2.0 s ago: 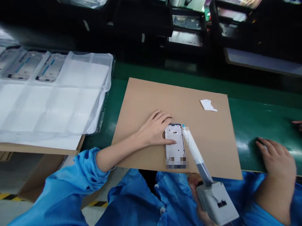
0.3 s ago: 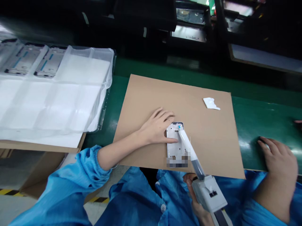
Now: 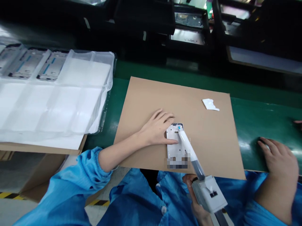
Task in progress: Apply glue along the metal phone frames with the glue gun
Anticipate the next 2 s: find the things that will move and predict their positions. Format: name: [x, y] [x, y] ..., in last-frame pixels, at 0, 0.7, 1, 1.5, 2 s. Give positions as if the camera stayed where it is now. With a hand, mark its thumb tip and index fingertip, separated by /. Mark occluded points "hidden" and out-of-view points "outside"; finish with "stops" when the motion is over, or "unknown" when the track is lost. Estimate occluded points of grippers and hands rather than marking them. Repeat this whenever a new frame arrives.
glue gun with white nozzle: [204, 183] [199, 181] [197, 179] stops

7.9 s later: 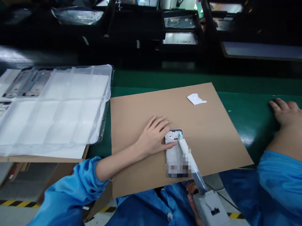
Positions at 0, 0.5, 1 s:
right hand: [278, 113]/[271, 102] [274, 109]/[260, 104] [275, 112]/[271, 101]

